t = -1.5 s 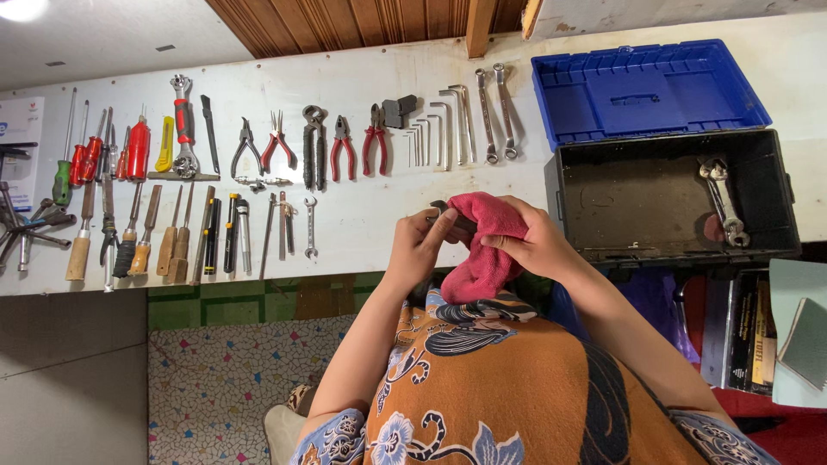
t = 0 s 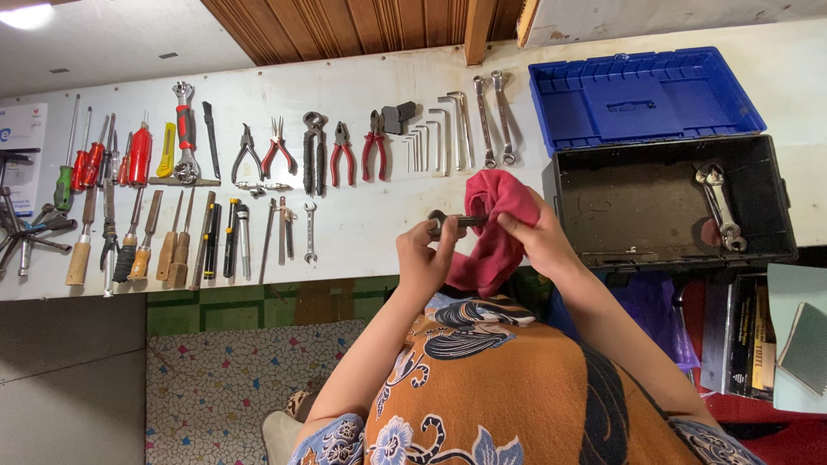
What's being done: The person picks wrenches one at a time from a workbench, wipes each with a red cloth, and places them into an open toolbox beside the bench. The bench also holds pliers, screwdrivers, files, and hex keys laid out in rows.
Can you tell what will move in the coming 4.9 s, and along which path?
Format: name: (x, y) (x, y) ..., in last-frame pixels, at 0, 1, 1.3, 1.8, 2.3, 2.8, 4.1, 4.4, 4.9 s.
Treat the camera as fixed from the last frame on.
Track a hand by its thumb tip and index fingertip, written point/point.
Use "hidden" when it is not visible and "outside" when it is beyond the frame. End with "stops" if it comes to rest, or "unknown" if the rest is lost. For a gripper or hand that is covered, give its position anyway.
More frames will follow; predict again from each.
red cloth: (495, 230) (490, 230) (507, 205) (491, 239) (482, 247) (464, 245) (480, 212) stops
larger open-end wrench: (460, 220) (444, 213) (465, 220) (465, 231) (464, 241) hidden (476, 213) (529, 212) (613, 230)
left hand: (455, 219)/(455, 230) (426, 203)/(437, 210) (460, 219)/(470, 239) (474, 242)/(486, 247) (460, 229)/(453, 268) (444, 215)/(458, 247) (470, 223)/(468, 221) (525, 230)/(519, 224) (588, 240)/(578, 232)
right hand: (501, 215)/(501, 194) (519, 197)/(498, 200) (533, 198)/(509, 179) (480, 218)/(487, 200) (474, 237)/(480, 220) (456, 263)/(460, 218) (487, 235)/(485, 211) (520, 249)/(529, 217) (604, 243)/(604, 231)

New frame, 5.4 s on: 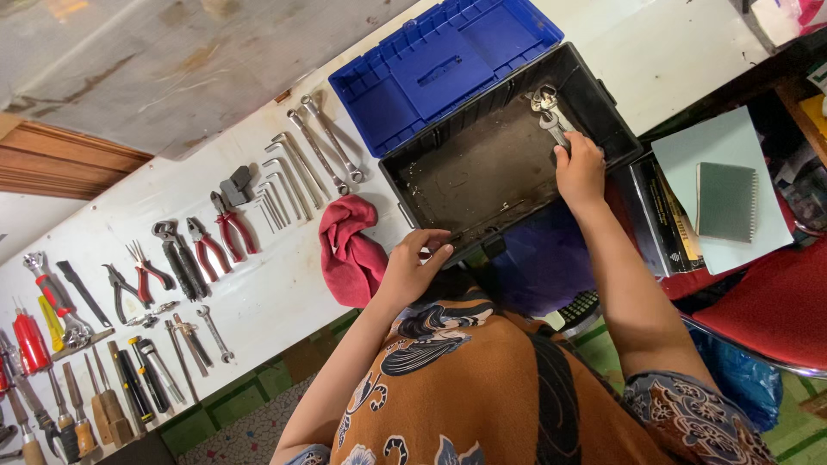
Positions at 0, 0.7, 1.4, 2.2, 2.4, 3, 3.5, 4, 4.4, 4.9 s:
red cloth: (350, 251) (350, 251) (350, 251) (350, 251) (350, 251) (350, 251) (350, 251) (350, 251) (350, 251) (374, 225)
larger open-end wrench: (557, 133) (557, 117) (553, 110) (551, 114) (551, 114) (511, 159) hidden hidden hidden hidden
small open-end wrench: (216, 333) (216, 333) (216, 333) (216, 333) (216, 333) (216, 333) (216, 333) (236, 310) (260, 299) (262, 300)
left hand: (449, 249)/(446, 234) (458, 248)/(455, 236) (456, 254)/(455, 240) (456, 251)/(456, 238) (451, 247)/(449, 232) (364, 260)/(342, 233) (261, 313)/(235, 306) (255, 324)/(250, 317) (275, 312)/(269, 304) (278, 312)/(278, 300)
right hand: (558, 147)/(566, 135) (553, 127)/(565, 118) (567, 122)/(572, 113) (567, 127)/(570, 114) (562, 126)/(570, 109) (358, 227)/(342, 196) (301, 323)/(257, 301) (296, 337)/(266, 310) (344, 291)/(324, 258) (376, 262)/(364, 238)

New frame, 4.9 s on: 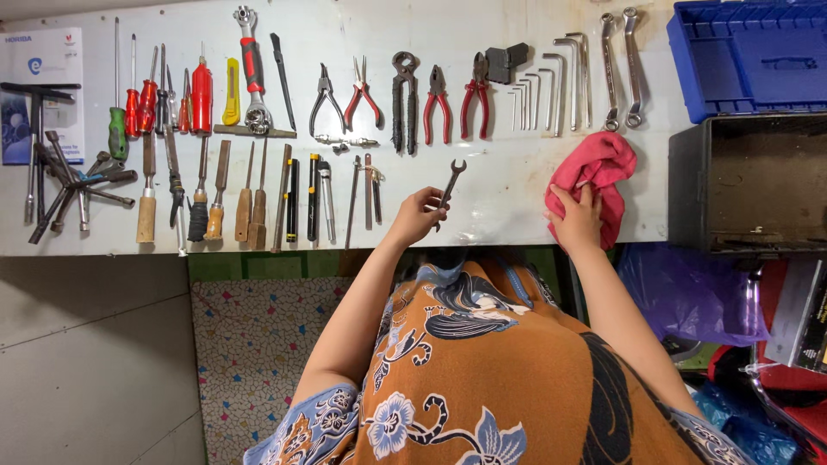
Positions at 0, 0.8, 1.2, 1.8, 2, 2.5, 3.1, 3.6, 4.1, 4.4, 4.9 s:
red cloth: (592, 181) (481, 222) (491, 189) (457, 230) (461, 226) (459, 250) (449, 244) (441, 242) (443, 256) (423, 238) (421, 254)
small open-end wrench: (448, 191) (455, 216) (462, 221) (456, 190) (472, 191) (436, 219) (432, 225) (432, 222) (417, 226) (403, 216) (400, 210)
left hand: (444, 210)/(445, 199) (467, 220)/(468, 217) (465, 227)/(468, 215) (452, 213)/(455, 202) (451, 227)/(463, 210) (439, 219)/(436, 208) (434, 213)/(426, 207) (436, 217)/(430, 211) (412, 209)/(407, 207) (423, 211)/(417, 207) (398, 200)/(392, 197)
right hand: (550, 214)/(554, 186) (470, 185)/(488, 189) (547, 140)/(530, 164) (484, 207)/(470, 196) (475, 207)/(472, 200) (453, 244)/(455, 217) (464, 222)/(443, 193) (442, 235)/(439, 205) (442, 251)/(437, 233) (436, 236)/(418, 191) (423, 242)/(417, 216)

